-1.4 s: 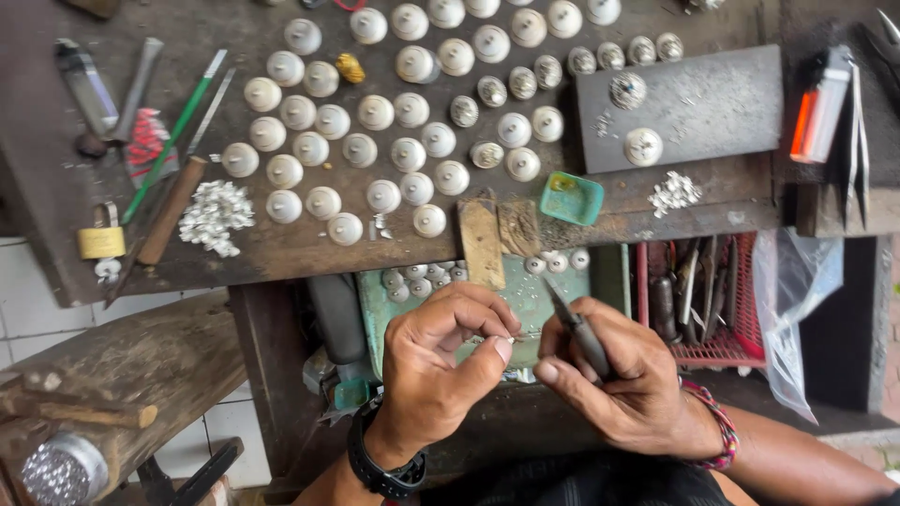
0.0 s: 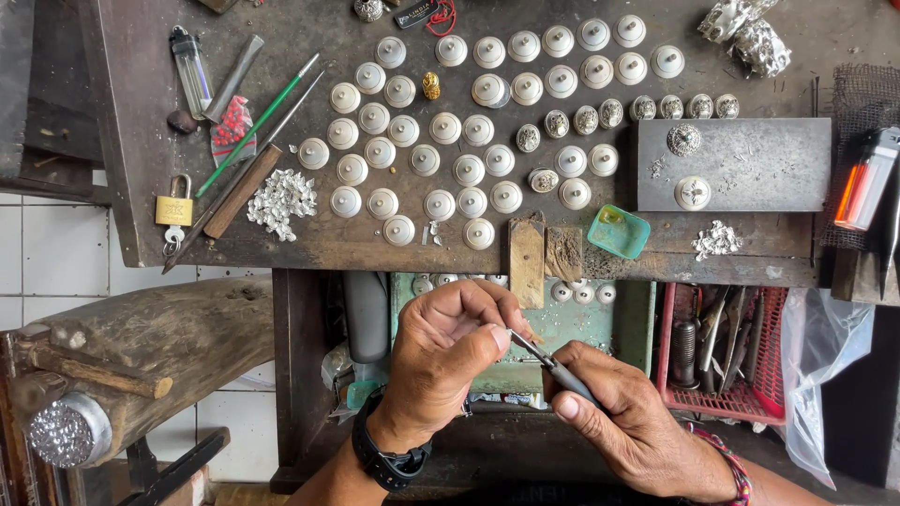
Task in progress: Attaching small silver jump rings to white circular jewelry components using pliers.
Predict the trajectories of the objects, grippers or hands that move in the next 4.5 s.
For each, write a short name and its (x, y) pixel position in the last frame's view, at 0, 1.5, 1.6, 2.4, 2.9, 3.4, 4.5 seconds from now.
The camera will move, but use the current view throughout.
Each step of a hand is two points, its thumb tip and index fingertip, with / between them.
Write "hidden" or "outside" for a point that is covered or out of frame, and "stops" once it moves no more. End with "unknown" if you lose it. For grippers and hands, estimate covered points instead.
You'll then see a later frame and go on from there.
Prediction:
grey-handled pliers: (562, 375) (655, 364) (656, 375) (566, 378) (565, 378) (564, 377) (671, 384)
tiny silver jewelry piece: (509, 332) (604, 370) (600, 370) (517, 332) (516, 332) (515, 332) (588, 388)
left hand: (503, 334)/(498, 344) (600, 366)/(596, 367) (594, 369)/(593, 369) (512, 337)/(509, 339) (512, 337)/(507, 336) (511, 336)/(509, 338) (571, 386)/(576, 388)
right hand: (564, 399)/(553, 413) (615, 371)/(651, 393) (613, 374)/(648, 393) (572, 403)/(549, 407) (570, 403)/(555, 412) (566, 401)/(561, 412) (599, 394)/(615, 398)

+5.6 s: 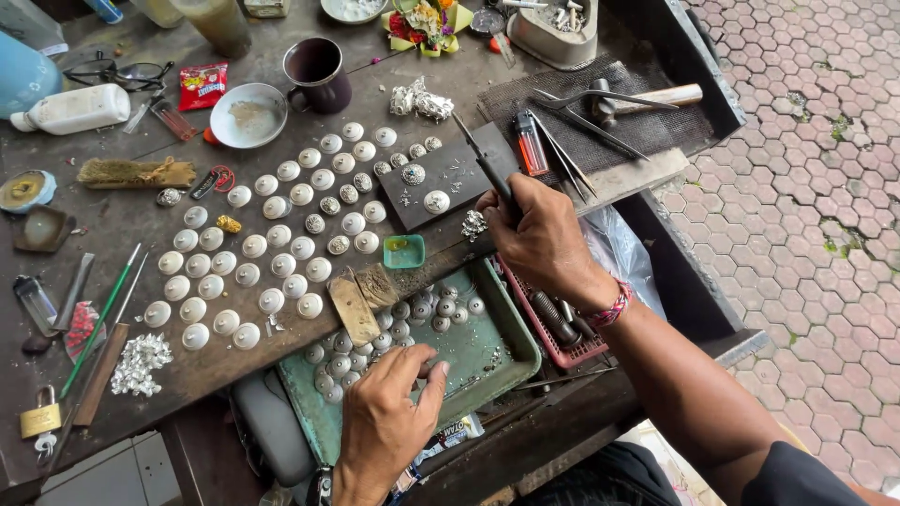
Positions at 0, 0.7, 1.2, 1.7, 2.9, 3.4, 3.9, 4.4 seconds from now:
grey-handled pliers: (496, 181) (459, 232) (459, 233) (454, 241) (450, 312) (445, 311) (413, 304) (390, 363)
tiny silver jewelry piece: (278, 327) hidden hidden hidden (424, 355) (424, 347) (381, 345) (351, 352)
left hand: (442, 368)/(433, 354) (268, 353)/(273, 356) (256, 350)/(260, 332) (282, 355)/(287, 344) (397, 347)/(399, 344) (406, 338)/(406, 338) (348, 332)/(359, 336) (301, 338)/(305, 346)
right hand: (497, 206)/(494, 212) (455, 253)/(471, 260) (453, 250)/(479, 260) (449, 257)/(480, 270) (415, 336)/(442, 312) (417, 328)/(450, 330) (401, 325)/(427, 337) (380, 374)/(403, 398)

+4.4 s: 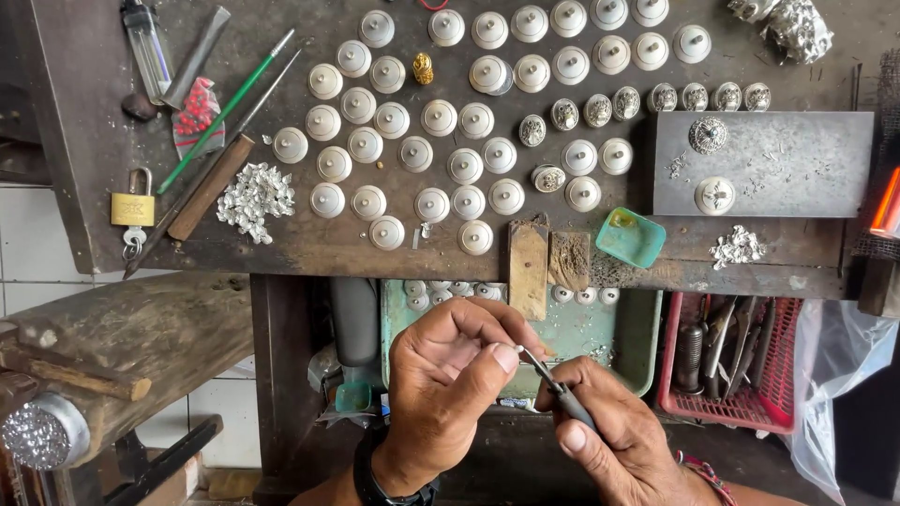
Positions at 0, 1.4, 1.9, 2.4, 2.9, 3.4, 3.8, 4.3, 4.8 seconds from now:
grey-handled pliers: (570, 401) (568, 402) (661, 397) (655, 432) (589, 406) (575, 401) (575, 400) (572, 398) (673, 440)
tiny silver jewelry piece: (519, 349) (522, 351) (584, 376) (593, 396) (534, 365) (521, 354) (521, 355) (519, 353) (596, 406)
left hand: (510, 350)/(507, 359) (511, 350)/(510, 360) (569, 390)/(568, 395) (590, 394)/(591, 401) (522, 362)/(525, 371) (511, 356)/(515, 365) (514, 354)/(513, 364) (512, 355)/(511, 365) (585, 402)/(585, 408)
right hand: (569, 426)/(560, 440) (558, 428)/(557, 424) (606, 403)/(660, 436) (595, 402)/(657, 436) (595, 435)/(563, 428) (578, 426)/(547, 426) (577, 427)/(551, 423) (573, 423)/(587, 432) (598, 416)/(657, 436)

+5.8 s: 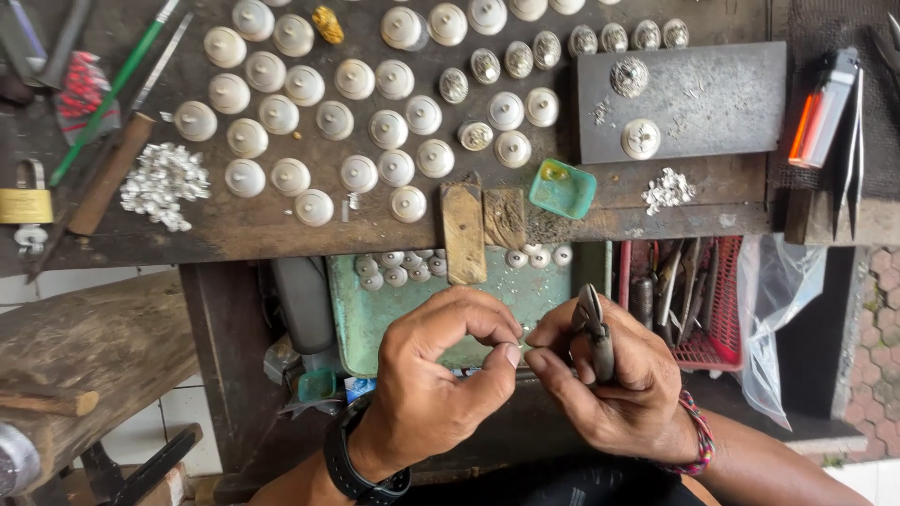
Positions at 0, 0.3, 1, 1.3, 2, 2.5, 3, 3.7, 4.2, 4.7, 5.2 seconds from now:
grey-handled pliers: (599, 337) (523, 351) (508, 356) (508, 353) (510, 356) (615, 387) (612, 365) (524, 360) (512, 364) (512, 362) (521, 363)
tiny silver jewelry piece: (523, 346) (457, 324) (449, 308) (448, 307) (451, 309) (527, 350) (544, 349) (460, 330) (452, 320) (453, 318) (450, 326)
left hand: (513, 344)/(510, 352) (448, 326)/(447, 331) (433, 314)/(436, 321) (437, 313)/(434, 320) (437, 314)/(436, 323) (513, 350)/(515, 362) (539, 351)/(536, 346) (450, 328)/(449, 338) (441, 322)/(435, 332) stops
right hand: (533, 352)/(591, 378) (520, 381)/(506, 385) (505, 384)/(486, 382) (503, 384)/(487, 381) (504, 382)/(519, 390) (547, 373)/(588, 374) (555, 358)/(599, 374) (520, 390)/(504, 390) (508, 394)/(494, 395) (508, 388)/(507, 395) (513, 391)/(513, 385)

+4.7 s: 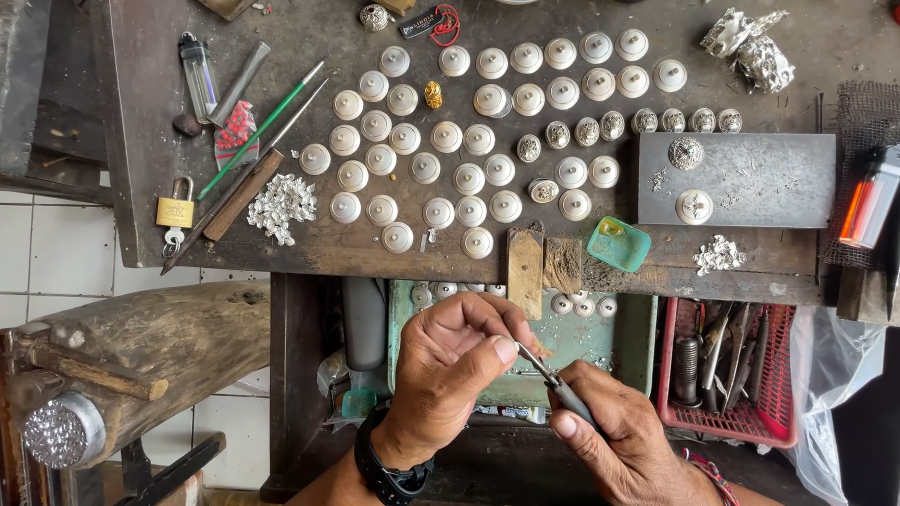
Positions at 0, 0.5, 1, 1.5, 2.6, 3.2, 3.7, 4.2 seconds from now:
grey-handled pliers: (565, 394) (574, 396) (631, 439) (811, 272) (819, 272) (806, 269) (818, 275) (837, 277)
left hand: (512, 344)/(505, 352) (513, 349)/(509, 355) (584, 384)/(580, 390) (611, 389)/(607, 368) (406, 274)/(400, 259) (435, 257)/(440, 229) (451, 280)/(461, 272) (465, 292)/(470, 294)
right hand: (562, 416)/(556, 426) (567, 420)/(563, 417) (685, 464)/(634, 421) (776, 280)/(786, 284) (739, 271)/(750, 262) (724, 268)/(740, 265) (746, 266)/(757, 290) (762, 264)/(779, 315)

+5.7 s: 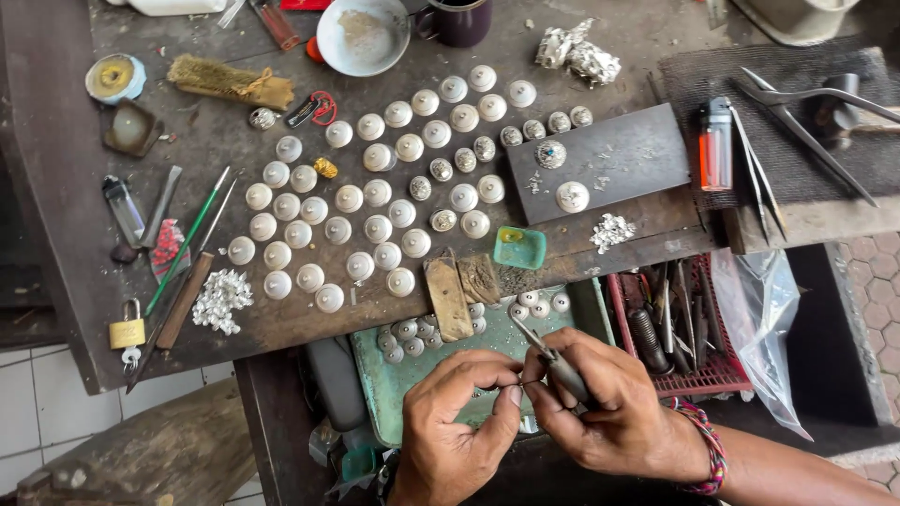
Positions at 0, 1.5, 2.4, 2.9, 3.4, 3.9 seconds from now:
grey-handled pliers: (561, 370) (487, 397) (488, 397) (497, 396) (547, 354) (555, 394)
tiny silver jewelry piece: (520, 379) (425, 366) (425, 365) (412, 365) (485, 387) (499, 387)
left hand: (512, 385)/(518, 383) (414, 369)/(410, 379) (415, 367)/(412, 376) (414, 366)/(414, 376) (482, 397)/(480, 403) (497, 390)/(499, 395)
right hand: (533, 384)/(547, 388) (481, 421)/(480, 426) (484, 423)/(494, 428) (492, 418)/(509, 425) (508, 375)/(542, 383) (512, 396)/(559, 398)

